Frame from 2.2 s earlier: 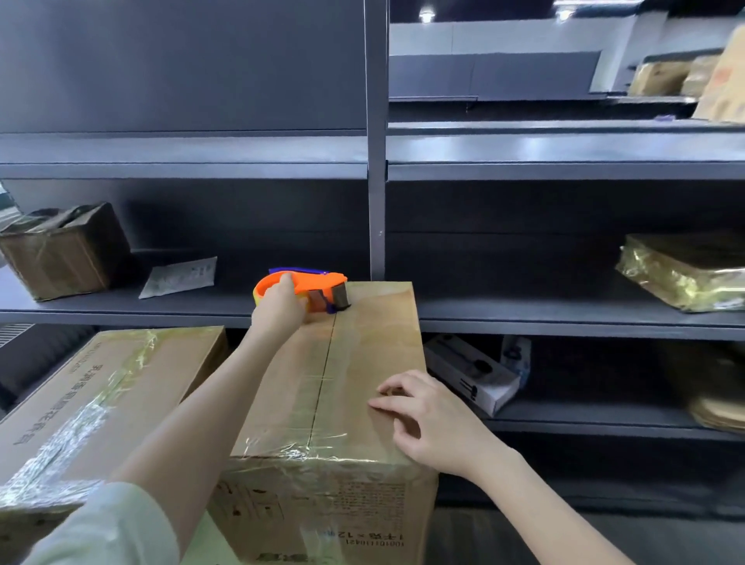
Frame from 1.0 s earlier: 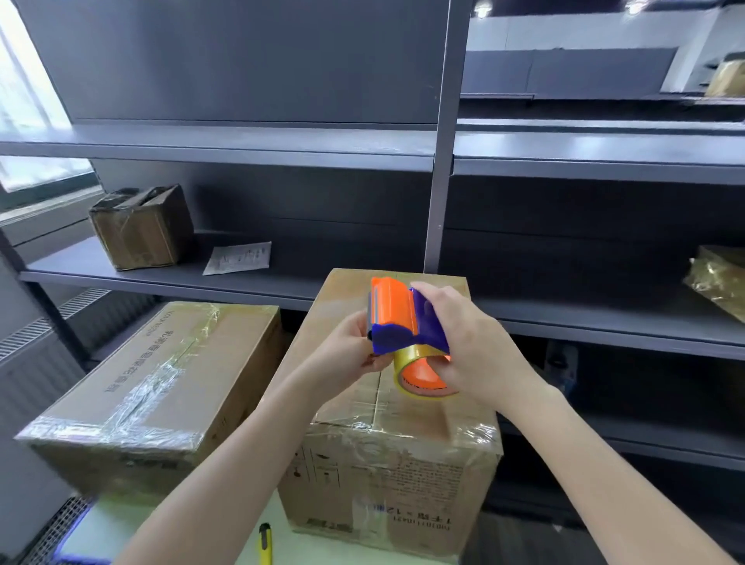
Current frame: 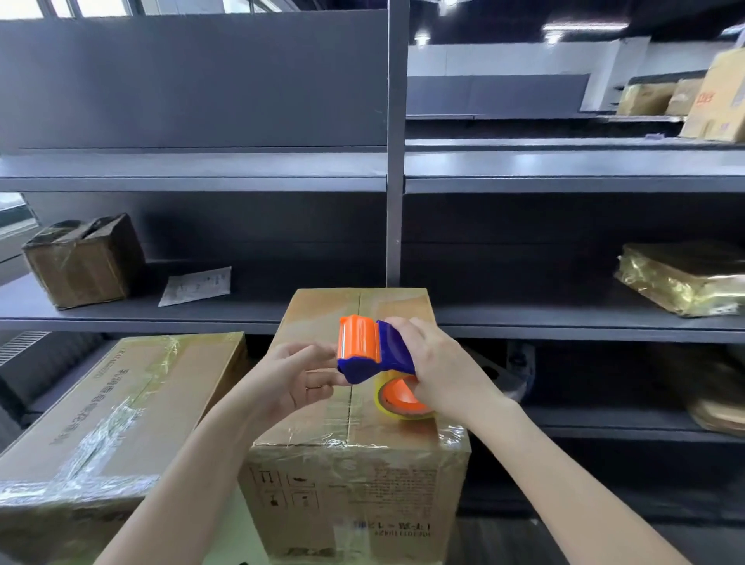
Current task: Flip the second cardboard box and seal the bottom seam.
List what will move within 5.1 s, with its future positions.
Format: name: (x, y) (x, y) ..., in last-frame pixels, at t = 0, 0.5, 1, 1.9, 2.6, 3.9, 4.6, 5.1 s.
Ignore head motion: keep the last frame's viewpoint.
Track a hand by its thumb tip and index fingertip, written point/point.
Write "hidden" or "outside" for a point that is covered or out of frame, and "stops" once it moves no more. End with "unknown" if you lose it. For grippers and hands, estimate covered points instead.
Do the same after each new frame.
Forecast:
orange and blue tape dispenser: (384, 361) (382, 361) (381, 372) (376, 412) (399, 417) (390, 422) (395, 420) (388, 424)
left hand: (339, 352)/(345, 357) (340, 350)/(347, 363) (321, 359)/(323, 371) (205, 422)/(188, 440) (199, 416)/(190, 439) (204, 442)/(218, 421) (257, 453)/(255, 417) (246, 425)/(256, 416)
right hand: (407, 367)/(384, 313) (405, 368)/(382, 314) (398, 363)/(370, 312) (384, 395)/(339, 350) (401, 392)/(349, 351) (385, 398)/(337, 359) (389, 401)/(341, 359) (382, 402)/(338, 362)

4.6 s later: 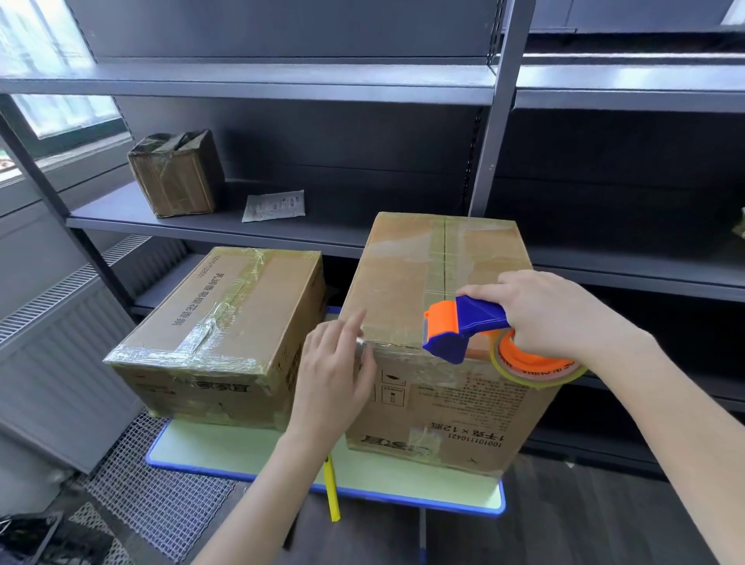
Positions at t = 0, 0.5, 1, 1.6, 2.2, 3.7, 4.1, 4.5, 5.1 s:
orange and blue tape dispenser: (498, 334) (491, 337) (486, 337) (487, 336) (490, 334) (551, 342) (543, 341) (593, 341) (625, 355)
left hand: (364, 346)/(362, 316) (351, 323)/(357, 318) (357, 329)/(340, 314) (342, 325)/(340, 307) (363, 330)/(364, 327) (411, 319)/(391, 330) (451, 324)/(443, 339) (454, 325)/(436, 341) (486, 331)/(456, 344)
right hand: (492, 317)/(447, 272) (485, 317)/(444, 275) (480, 319)/(439, 275) (483, 313)/(439, 280) (484, 318)/(442, 274) (540, 304)/(484, 279) (532, 308)/(481, 281) (597, 310)/(528, 278) (612, 333)/(562, 288)

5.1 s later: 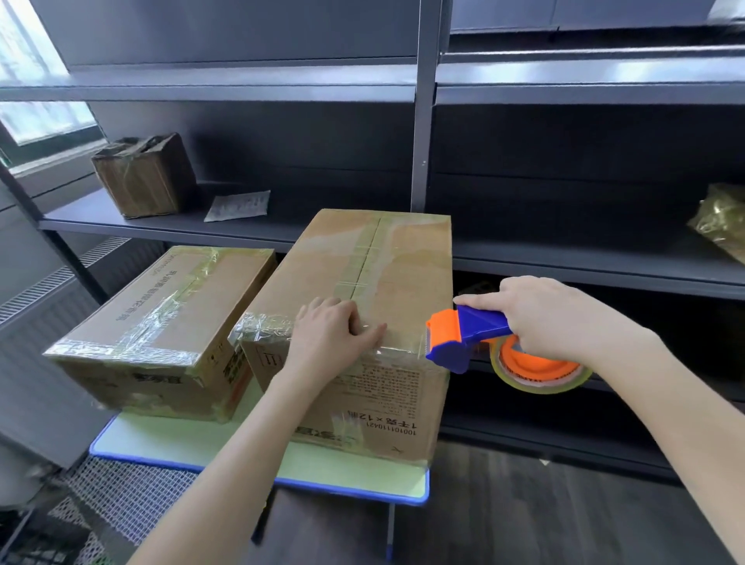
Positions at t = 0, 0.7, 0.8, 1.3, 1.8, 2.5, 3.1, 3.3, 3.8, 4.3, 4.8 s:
orange and blue tape dispenser: (501, 340) (442, 345) (443, 346) (500, 363) (544, 365) (479, 393) (486, 388) (483, 353) (378, 258) (349, 269) (368, 267)
large cardboard box: (355, 332) (329, 326) (331, 325) (328, 330) (333, 330) (333, 323) (333, 323) (333, 323) (325, 326) (321, 328) (334, 329)
left hand: (381, 320)/(350, 332) (364, 325)/(333, 335) (365, 325)/(335, 334) (371, 331)/(340, 330) (372, 329)/(341, 332) (415, 349)/(400, 354) (413, 355)/(409, 351) (397, 386)/(404, 367) (324, 339)/(336, 331) (303, 343)/(304, 323) (248, 329)/(235, 329)
right hand: (493, 320)/(444, 276) (445, 316)/(395, 279) (444, 315)/(394, 280) (505, 338)/(450, 289) (552, 343)/(493, 288) (474, 351)/(424, 328) (489, 351)/(442, 329) (493, 342)/(465, 285) (365, 268)/(381, 208) (335, 287)/(333, 240) (308, 340)/(286, 311)

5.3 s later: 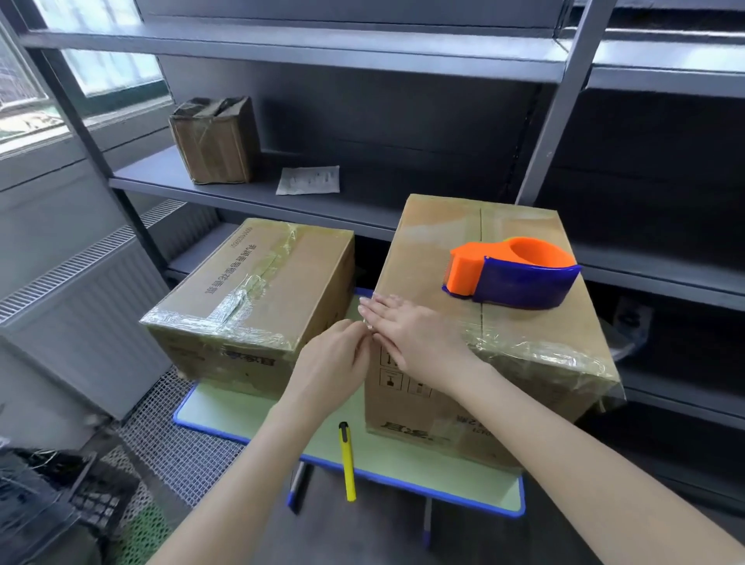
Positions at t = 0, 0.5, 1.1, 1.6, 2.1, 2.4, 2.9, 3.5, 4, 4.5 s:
large cardboard box: (483, 332) (483, 332) (483, 333) (490, 334) (505, 335) (513, 336) (513, 336) (513, 336) (504, 339) (484, 335)
left hand: (364, 334)/(362, 349) (369, 329)/(357, 325) (456, 351)/(455, 313) (497, 355)/(504, 324) (552, 367)/(556, 330) (606, 380)/(598, 339) (605, 403)/(601, 346) (602, 393)/(605, 351) (534, 357)/(526, 328) (476, 344)/(484, 318)
right hand: (372, 327)/(355, 298) (393, 331)/(362, 292) (478, 351)/(459, 308) (521, 360)/(506, 306) (570, 370)/(550, 319) (624, 366)/(611, 348) (600, 375)/(646, 384) (596, 373)/(644, 392) (554, 299)/(581, 311) (510, 279)/(524, 261)

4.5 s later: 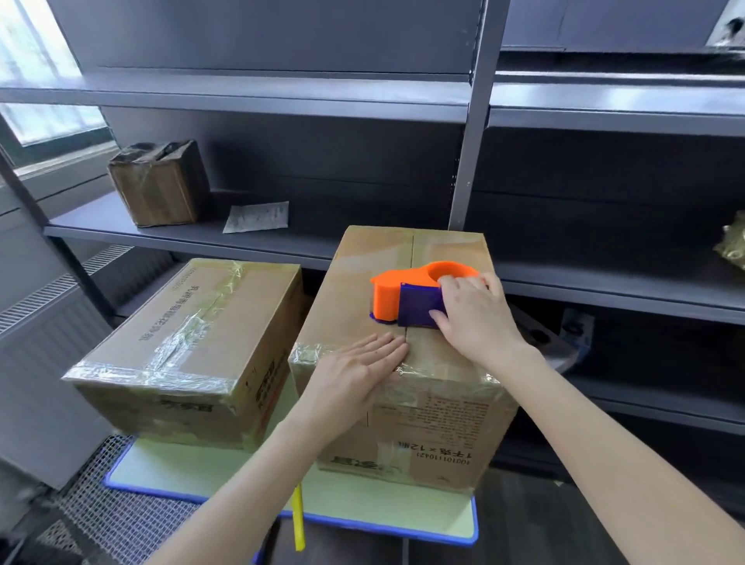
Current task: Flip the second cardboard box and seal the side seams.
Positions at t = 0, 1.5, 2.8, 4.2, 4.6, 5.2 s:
orange and blue tape dispenser: (425, 296) (191, 351) (190, 360) stops
large cardboard box: (405, 361) (403, 346) (462, 355) (399, 377) (415, 374) (385, 355)
left hand: (397, 371)/(404, 344) (191, 377)/(183, 374) (325, 371)/(332, 375) (323, 365)/(296, 333) (346, 366)/(330, 319) (447, 378)/(451, 335)
right hand: (428, 304)/(440, 287) (268, 362)/(259, 349) (367, 362)/(376, 335) (457, 426)/(485, 368) (465, 420)/(501, 361) (471, 446)/(501, 386)

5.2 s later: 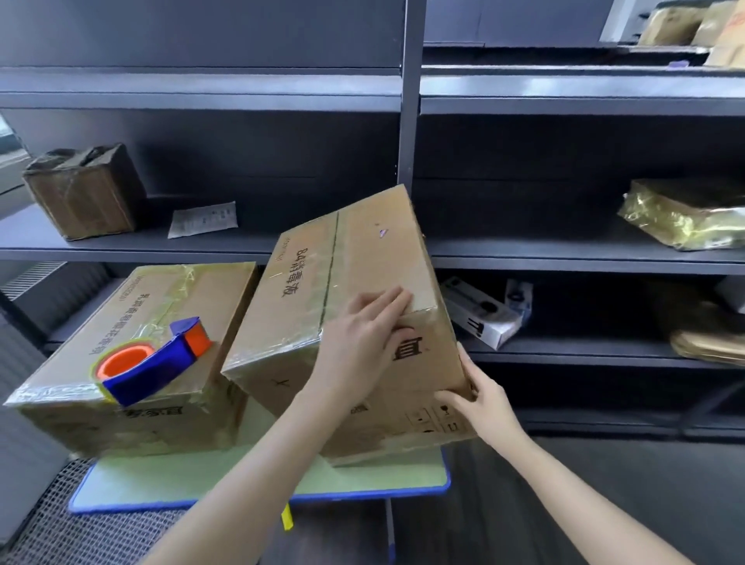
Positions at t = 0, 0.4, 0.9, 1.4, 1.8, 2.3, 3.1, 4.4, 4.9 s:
orange and blue tape dispenser: (153, 363) (153, 363) (153, 363) (153, 363) (153, 363) (153, 363) (153, 363) (160, 341) (243, 248)
large cardboard box: (349, 328) (378, 338) (386, 340) (391, 345) (385, 348) (387, 343) (381, 341) (399, 337) (399, 337)
left hand: (405, 335)/(405, 298) (363, 336)/(344, 304) (348, 339)/(317, 313) (348, 351)/(344, 311) (415, 389)/(428, 350) (341, 321)/(328, 290) (389, 349)/(350, 325) (163, 346)/(150, 320) (243, 302)/(232, 249)
right hand: (433, 396)/(454, 342) (442, 365)/(473, 302) (474, 337)/(460, 314) (404, 346)/(403, 329) (451, 319)/(433, 304) (365, 395)/(387, 312) (449, 350)/(421, 306) (250, 317)/(249, 292) (216, 276)/(246, 249)

